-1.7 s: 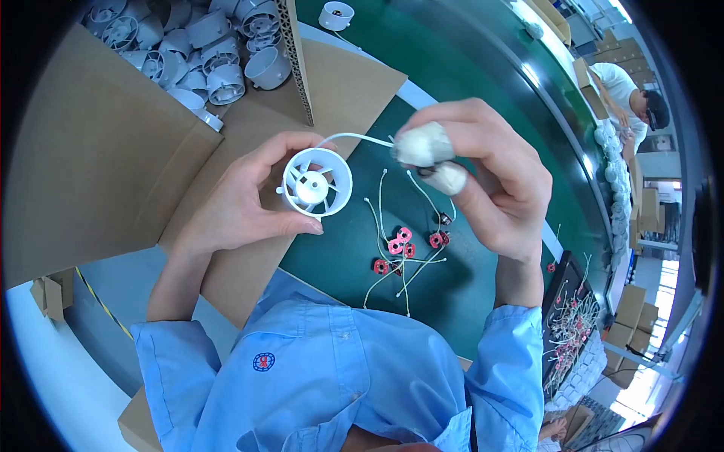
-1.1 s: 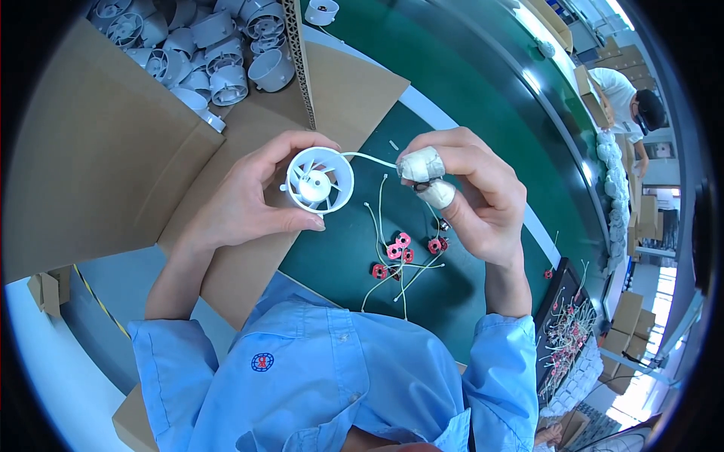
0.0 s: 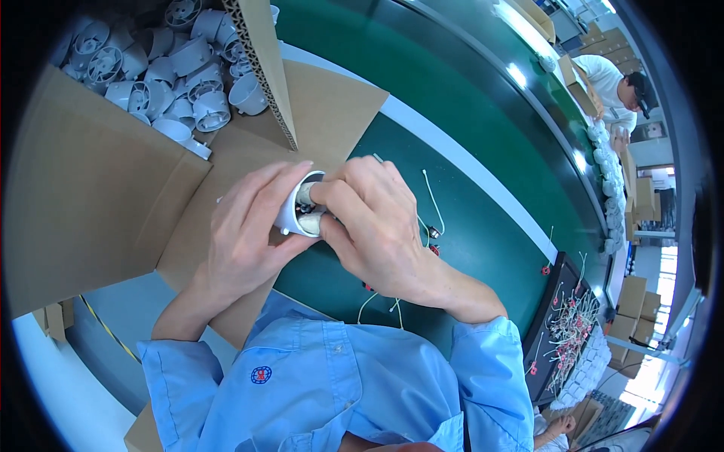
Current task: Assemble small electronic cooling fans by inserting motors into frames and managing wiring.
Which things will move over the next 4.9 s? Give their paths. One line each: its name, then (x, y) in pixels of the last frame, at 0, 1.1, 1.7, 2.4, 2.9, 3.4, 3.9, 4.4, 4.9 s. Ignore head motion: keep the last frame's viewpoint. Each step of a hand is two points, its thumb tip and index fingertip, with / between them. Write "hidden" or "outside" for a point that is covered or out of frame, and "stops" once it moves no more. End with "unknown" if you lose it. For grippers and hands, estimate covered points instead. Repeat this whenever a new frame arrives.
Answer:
white round fan frame: (301, 205) (461, 113) (442, 104) stops
white round fan frame: (249, 94) hidden (273, 160) (280, 193) (280, 196) (287, 189) (288, 189) (296, 202) (302, 201)
small motor with white wire: (303, 208) (465, 115) (444, 104) stops
small motor with white wire: hidden hidden (402, 239) (439, 185) (392, 198) (362, 164) (319, 195) (298, 206) (304, 205)
left hand: (310, 226)/(306, 168) (260, 112)/(263, 89) (281, 189)/(291, 144) (290, 227)/(290, 156) (291, 228)/(294, 165) (293, 222)/(291, 155) (301, 217)/(283, 152) (304, 219)/(297, 163) (308, 219)/(302, 165)
right hand: (332, 216)/(321, 197) (466, 123)/(466, 116) (403, 243)/(399, 232) (450, 200)/(446, 158) (410, 210)/(389, 175) (371, 166)/(353, 148) (334, 201)/(320, 168) (329, 205)/(311, 190) (325, 203)/(319, 188)

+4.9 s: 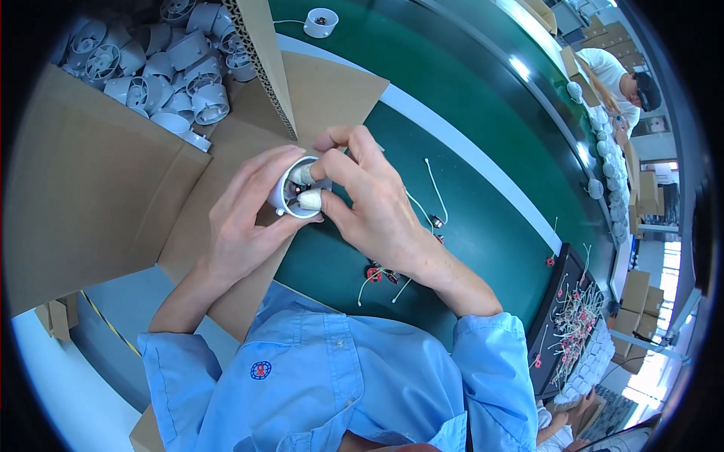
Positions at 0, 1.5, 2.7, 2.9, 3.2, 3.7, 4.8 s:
white round fan frame: (297, 188) (368, 41) stops
white round fan frame: (209, 104) (260, 142) (285, 175) (287, 175) (298, 183) (297, 184) (302, 187)
small motor with white wire: (299, 190) (369, 41) stops
small motor with white wire: hidden (415, 217) (388, 163) (383, 167) (362, 180) (323, 199) (303, 189)
left hand: (306, 208)/(298, 152) (265, 165)/(254, 142) (302, 201)/(286, 142) (304, 203)/(287, 142) (301, 203)/(300, 147) (299, 205)/(307, 152) (315, 212)/(311, 156)
right hand: (323, 191)/(316, 175) (416, 228)/(412, 212) (377, 172)/(372, 144) (375, 178)/(370, 148) (360, 187)/(348, 160) (328, 214)/(317, 184) (330, 189)/(324, 175)

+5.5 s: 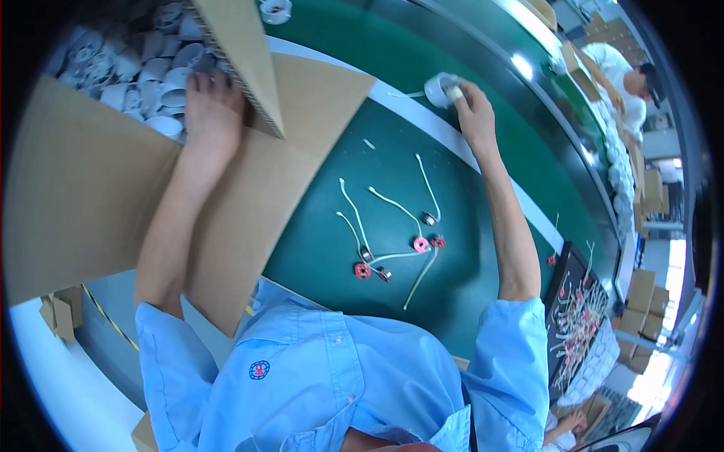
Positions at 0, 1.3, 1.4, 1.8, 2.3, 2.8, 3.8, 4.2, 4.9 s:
white round fan frame: (442, 90) (380, 59) stops
white round fan frame: hidden (348, 252) (336, 233) (338, 199) (302, 208) (281, 187) (288, 194) (292, 200) (290, 191)
small motor with white wire: (447, 90) (381, 58) stops
small motor with white wire: (429, 219) (408, 196) (418, 192) (394, 213) (426, 160) (379, 183) (326, 213) (310, 199) (293, 189)
left hand: (225, 104)/(226, 85) (331, 263)/(364, 219) (323, 259)/(352, 215) (309, 209)/(336, 176) (296, 232)/(309, 172) (286, 222)/(297, 156) (299, 214)/(296, 153) (305, 225)/(302, 163) (304, 214)/(297, 155)
right hand: (459, 95)/(460, 87) (424, 205)/(409, 167) (434, 200)/(415, 164) (406, 205)/(378, 193) (437, 174)/(422, 150) (411, 204)/(393, 157) (355, 215)/(331, 194) (344, 201)/(324, 184) (314, 189)/(307, 175)

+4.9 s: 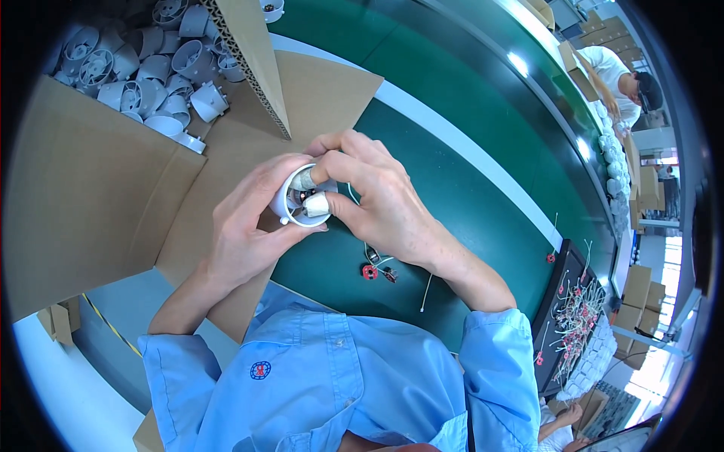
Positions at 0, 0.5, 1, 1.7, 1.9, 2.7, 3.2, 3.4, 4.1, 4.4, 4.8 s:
white round fan frame: (302, 197) (448, 109) (296, 12) stops
white round fan frame: (209, 102) (225, 123) (242, 145) (274, 169) (279, 181) (275, 178) (279, 173) (282, 174) (298, 187) (290, 181) (297, 178)
small motor with white wire: (305, 195) (453, 110) (296, 11) stops
small motor with white wire: (426, 247) (426, 247) (428, 243) (429, 213) (464, 183) (395, 137) (381, 130) (363, 144) (306, 188) (293, 185) (297, 177)
left hand: (313, 219)/(308, 159) (244, 128)/(242, 97) (227, 156)/(233, 126) (287, 195)/(270, 137) (296, 205)/(282, 141) (305, 200)/(273, 143) (299, 204)/(270, 134) (302, 206)/(280, 137) (301, 202)/(297, 146) (299, 200)/(295, 146) (307, 201)/(300, 146)
right hand: (324, 194)/(318, 179) (453, 113)/(451, 104) (431, 246)/(430, 232) (425, 225)/(427, 205) (467, 183)/(458, 171) (424, 131)/(380, 129) (401, 129)/(371, 126) (368, 151)/(356, 135) (321, 195)/(314, 177) (322, 186)/(309, 174) (310, 190)/(315, 170)

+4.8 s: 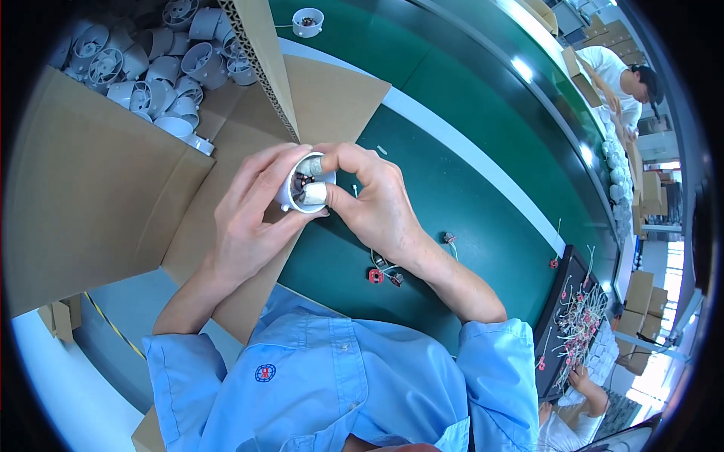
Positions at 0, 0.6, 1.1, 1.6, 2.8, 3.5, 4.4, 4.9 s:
white round fan frame: (305, 183) (479, 111) stops
white round fan frame: hidden hidden (232, 122) (242, 155) (269, 195) (272, 194) (292, 194) (288, 193)
small motor with white wire: (304, 182) (437, 82) stops
small motor with white wire: (448, 237) (448, 237) (445, 240) (473, 203) (357, 177) (318, 174) (292, 192) (286, 196)
left hand: (314, 206)/(309, 151) (242, 73)/(247, 38) (244, 132)/(250, 105) (254, 161)/(235, 120) (296, 213)/(258, 159) (282, 222)/(265, 156) (293, 218)/(284, 157) (297, 218)/(284, 162)
right hand: (317, 195)/(323, 175) (491, 129)/(491, 118) (440, 245)/(438, 227) (479, 212)/(469, 181) (388, 190)/(369, 142) (333, 184)/(311, 136) (334, 194)/(313, 172) (319, 192)/(308, 179)

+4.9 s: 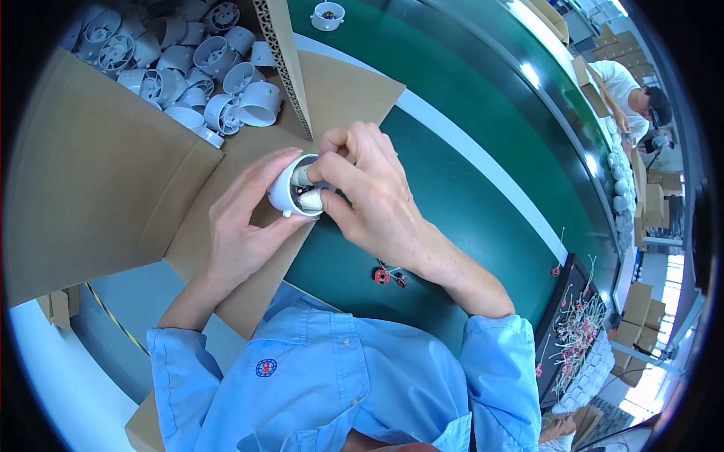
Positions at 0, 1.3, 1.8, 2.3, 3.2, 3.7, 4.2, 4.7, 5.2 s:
white round fan frame: (299, 186) (470, 113) stops
white round fan frame: (260, 104) (277, 165) (294, 187) (305, 193) (307, 191) (303, 188) (297, 183) (296, 177) (306, 192)
small motor with white wire: (381, 276) hidden (466, 214) (466, 137) (387, 142) (352, 179) (374, 152) (384, 193) (342, 184)
left hand: (307, 212)/(296, 155) (272, 183)/(284, 135) (303, 213)/(299, 145) (313, 220)/(310, 152) (311, 227)/(309, 145) (311, 219)/(305, 149) (311, 216)/(294, 141) (313, 210)/(294, 140) (319, 216)/(308, 154)
right hand: (331, 187)/(321, 174) (383, 286)/(379, 279) (459, 227)/(451, 200) (467, 155)/(462, 112) (388, 146)/(388, 121) (351, 195)/(342, 190) (361, 168)/(362, 131) (380, 204)/(379, 167) (354, 201)/(332, 176)

